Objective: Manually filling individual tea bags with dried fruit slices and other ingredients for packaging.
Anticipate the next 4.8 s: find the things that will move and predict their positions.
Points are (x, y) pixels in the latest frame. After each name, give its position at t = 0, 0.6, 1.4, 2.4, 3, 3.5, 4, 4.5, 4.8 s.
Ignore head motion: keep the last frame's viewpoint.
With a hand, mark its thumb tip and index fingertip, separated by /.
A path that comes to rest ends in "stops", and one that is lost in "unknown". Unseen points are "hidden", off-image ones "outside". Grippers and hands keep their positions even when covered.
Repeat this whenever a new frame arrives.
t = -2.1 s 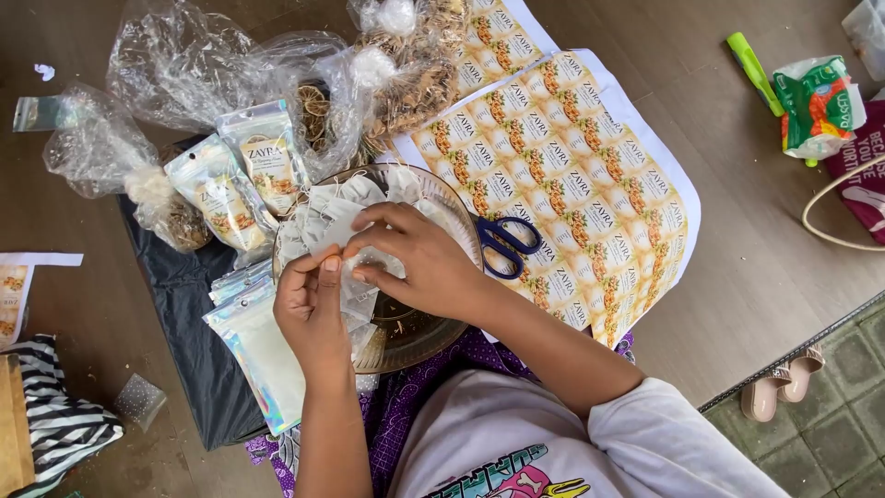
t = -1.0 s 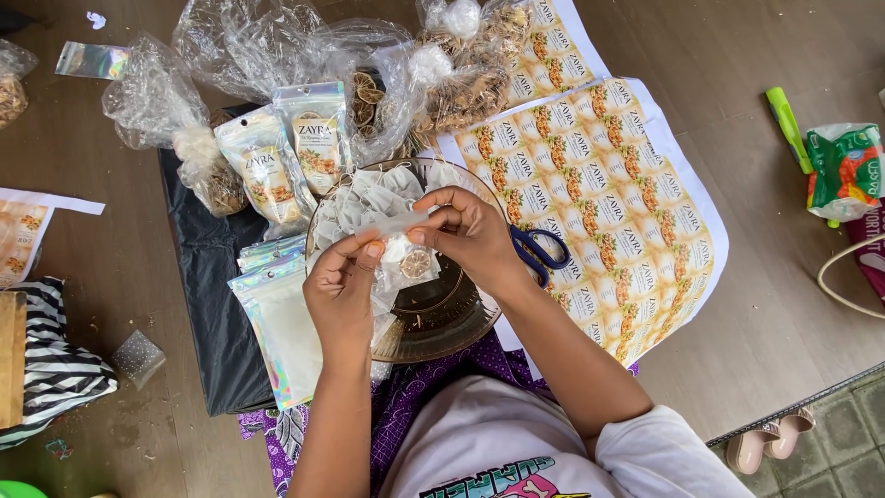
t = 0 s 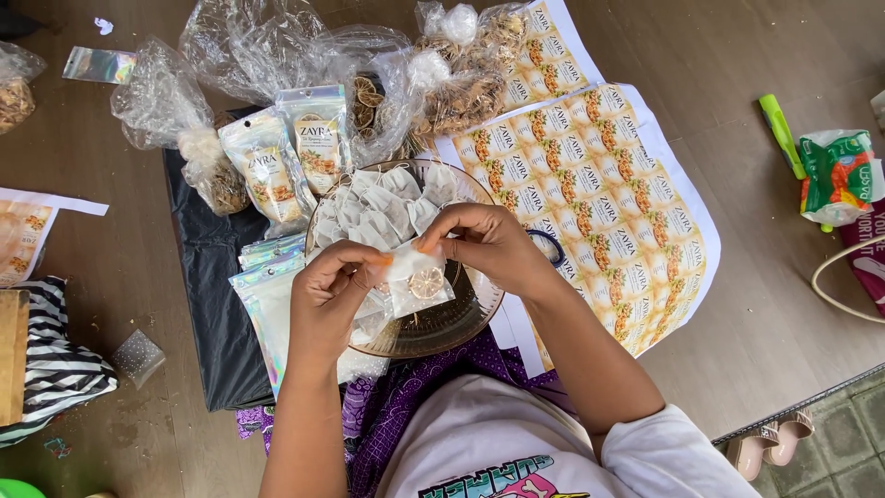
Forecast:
small clear sachet with dried citrus slice and white filling: (418, 281) (411, 288) (392, 244) (403, 248) (403, 250) (398, 251) (401, 251) (402, 262) (405, 253)
left hand: (382, 259)/(385, 258) (362, 277)/(387, 280) (359, 242)/(361, 251) (368, 246)/(374, 247) (372, 242)/(380, 258) (395, 241)/(396, 251) (373, 240)/(386, 255) (378, 246)/(386, 258) (390, 246)/(381, 240)
right hand: (426, 246)/(424, 242) (419, 253)/(416, 257) (421, 223)/(407, 187) (416, 228)/(415, 234) (415, 226)/(412, 236) (401, 246)/(404, 242) (413, 231)/(408, 243) (405, 238)/(401, 247) (412, 225)/(401, 228)

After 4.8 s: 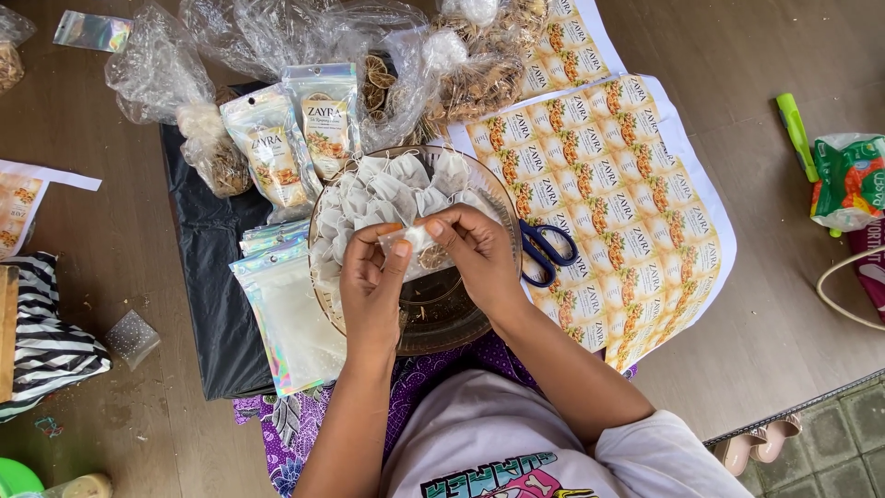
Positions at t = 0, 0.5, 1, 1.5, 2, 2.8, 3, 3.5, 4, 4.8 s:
small clear sachet with dried citrus slice and white filling: (419, 249) (409, 244) (411, 241) (405, 248) (401, 244) (415, 233) (406, 232) (402, 234) (412, 225) (409, 237)
left hand: (404, 241)/(394, 233) (388, 240)/(387, 253) (384, 236)/(384, 246) (362, 241)/(367, 237) (412, 238)/(403, 237) (397, 241)/(392, 230) (387, 242)/(385, 244) (376, 245)/(373, 253) (386, 243)/(379, 243) (401, 242)/(394, 240)
right hand: (428, 220)/(416, 223) (425, 227)/(417, 242) (429, 227)/(423, 225) (421, 233)/(419, 234) (422, 231)/(420, 227) (437, 222)/(436, 220) (424, 232)/(424, 222) (414, 241)/(415, 231) (426, 232)/(427, 221) (416, 239)/(419, 236)

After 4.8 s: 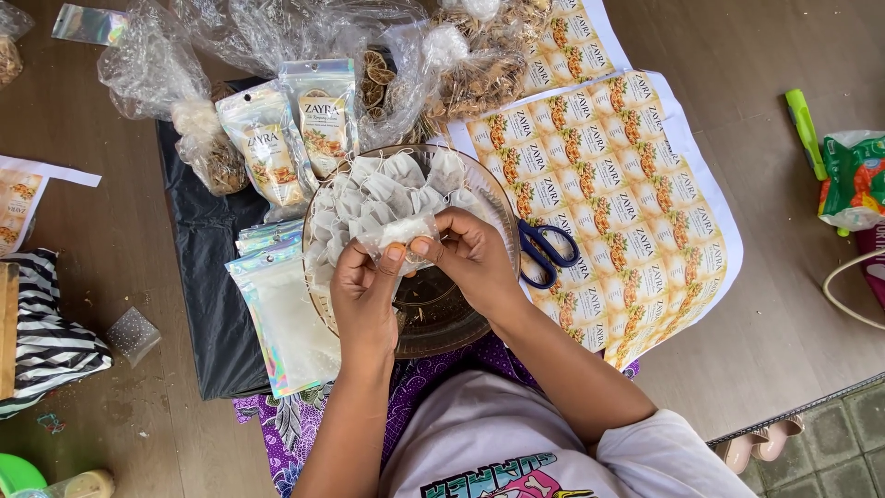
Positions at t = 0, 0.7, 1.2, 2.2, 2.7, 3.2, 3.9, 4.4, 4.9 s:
small clear sachet with dried citrus slice and white filling: (407, 238) (409, 253) (418, 252) (393, 222) (396, 230) (405, 230) (400, 214) (397, 238) (403, 240)
left hand: (398, 244)/(392, 241) (399, 243)/(400, 245) (382, 241)/(396, 245) (417, 251)/(384, 211) (394, 243)/(388, 217) (383, 232)/(379, 227) (418, 247)/(380, 197) (387, 244)/(397, 234) (386, 234)/(390, 210)
right hand: (414, 240)/(417, 237) (420, 235)/(422, 243) (434, 222)/(430, 245) (417, 239)/(408, 217) (419, 227)/(420, 220) (425, 210)/(425, 201) (407, 237)/(409, 200) (402, 229)/(407, 215) (419, 221)/(422, 225)

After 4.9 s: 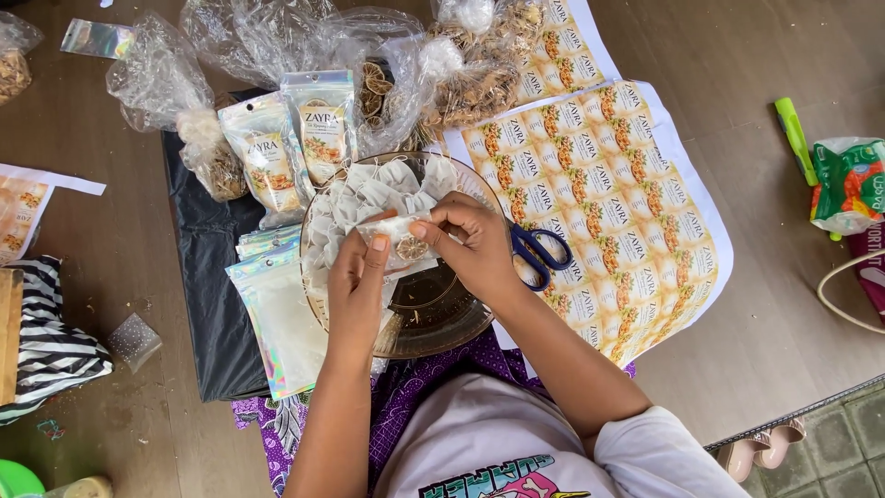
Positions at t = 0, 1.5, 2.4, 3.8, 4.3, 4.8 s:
left hand: (385, 236)/(389, 213) (377, 242)/(380, 261) (375, 242)/(374, 257) (386, 241)/(382, 246) stops
right hand: (417, 223)/(419, 228) (423, 224)/(427, 249) (418, 224)/(424, 236) (426, 216)/(426, 225) (403, 245)/(409, 227) (404, 238)/(395, 226)

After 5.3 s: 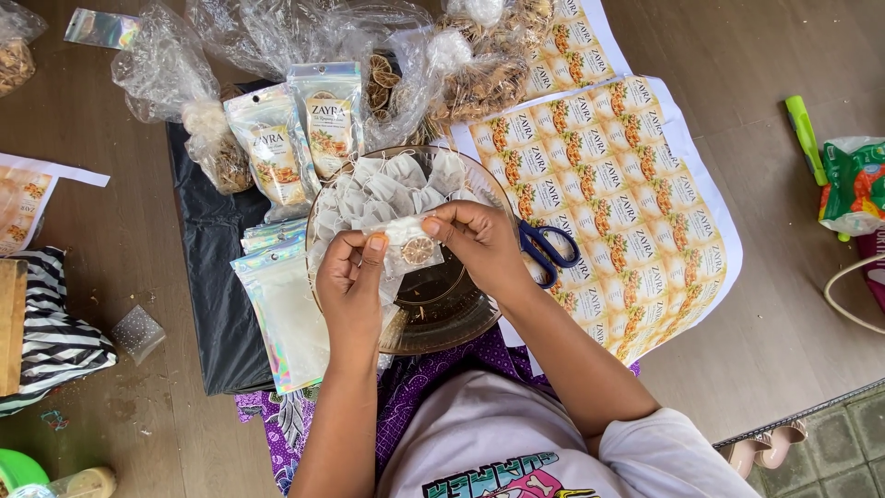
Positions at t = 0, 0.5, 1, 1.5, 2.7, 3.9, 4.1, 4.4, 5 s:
small clear sachet with dried citrus slice and white filling: (411, 245) (409, 246) (419, 283) (415, 278) (421, 292) stops
empty frosted sachet with white dots: hidden hidden hidden hidden hidden hidden hidden (306, 329) (321, 313)
left hand: (377, 239)/(380, 254) (357, 232)/(373, 238) (327, 235)/(348, 227) (323, 239)/(341, 229) (313, 247)/(324, 231) (301, 354)/(298, 312) (330, 370)/(291, 305) (316, 356)/(287, 301) (315, 342)/(282, 274)
right hand: (426, 222)/(422, 225) (424, 221)/(424, 234) (414, 252)/(405, 254) (407, 236)/(404, 236) (411, 244)/(416, 251) (361, 366)/(345, 358) (344, 362)/(344, 355) (328, 346)/(338, 345) (355, 296)/(360, 295)

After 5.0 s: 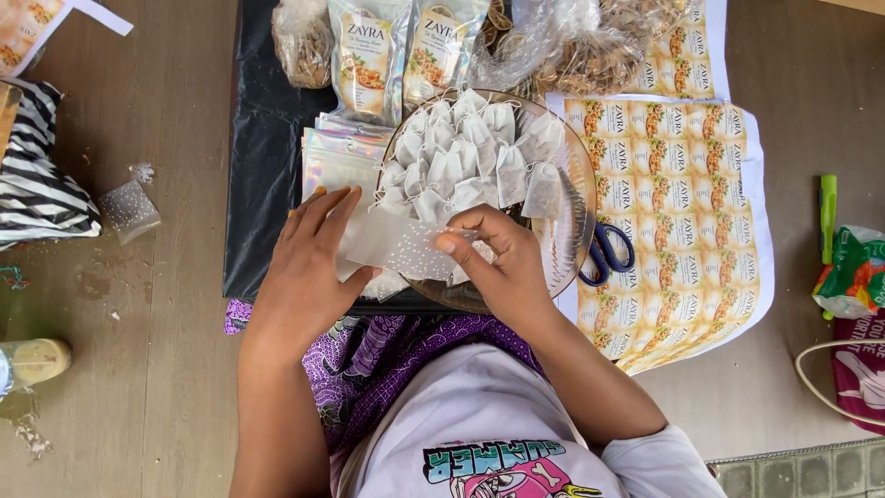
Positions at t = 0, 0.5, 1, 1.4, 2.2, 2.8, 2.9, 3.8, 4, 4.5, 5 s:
empty frosted sachet with white dots: (401, 245) (490, 184) (515, 144) (520, 156) (521, 173) (490, 173) (500, 178) (517, 185) (522, 178) (519, 179) (480, 142)
left hand: (371, 273)/(358, 192) (469, 230)/(438, 157) (516, 147)/(506, 161) (508, 174)/(492, 182) (507, 163)/(511, 143) (480, 168)/(466, 150) (488, 178)/(473, 157) (492, 175)/(490, 170) (488, 172)/(484, 167) (494, 173)/(488, 167) (459, 155)/(451, 151)
right hand: (443, 238)/(447, 238) (535, 184)/(533, 187) (546, 169)/(566, 143) (545, 183)/(566, 152) (543, 182)/(525, 174) (549, 208)/(521, 175) (551, 207)/(528, 174) (503, 209)/(505, 201) (512, 194)/(511, 194) (525, 196)/(531, 189) (525, 185)/(525, 152)

